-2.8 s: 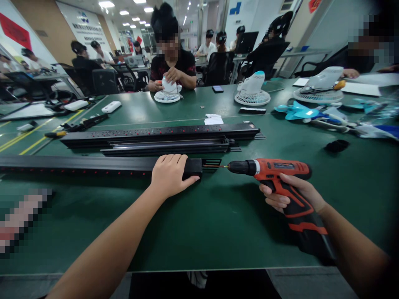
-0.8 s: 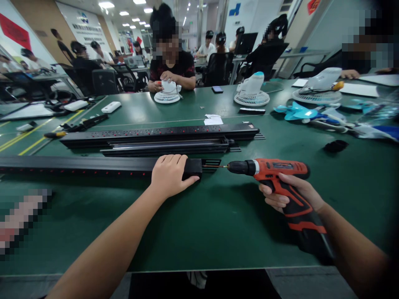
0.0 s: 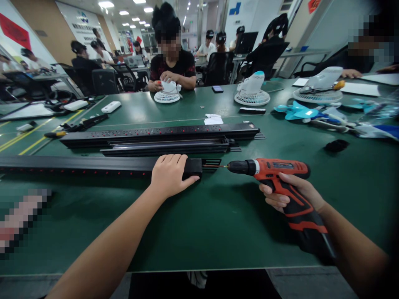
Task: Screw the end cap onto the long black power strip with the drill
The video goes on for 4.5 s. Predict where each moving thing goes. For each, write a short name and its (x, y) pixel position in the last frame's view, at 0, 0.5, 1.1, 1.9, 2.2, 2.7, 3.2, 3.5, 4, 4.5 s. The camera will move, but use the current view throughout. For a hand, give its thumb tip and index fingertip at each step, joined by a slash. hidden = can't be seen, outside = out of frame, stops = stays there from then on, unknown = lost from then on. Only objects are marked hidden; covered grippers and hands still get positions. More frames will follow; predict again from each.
right hand: (277, 175)/(271, 189) (277, 175)/(271, 189) (278, 175)/(271, 190) (278, 175)/(270, 189) (277, 175)/(271, 188) (278, 176)/(269, 183) (278, 176)/(266, 181) stops

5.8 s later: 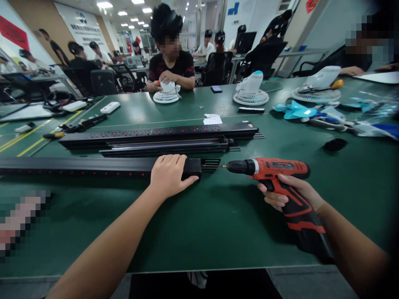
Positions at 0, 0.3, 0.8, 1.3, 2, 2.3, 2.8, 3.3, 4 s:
right hand: (277, 177)/(262, 180) (276, 176)/(266, 186) (276, 176)/(265, 186) (277, 177)/(263, 183) (275, 176)/(263, 181) (276, 176)/(264, 182) (276, 176)/(266, 185) (276, 176)/(265, 186) (277, 176)/(265, 189)

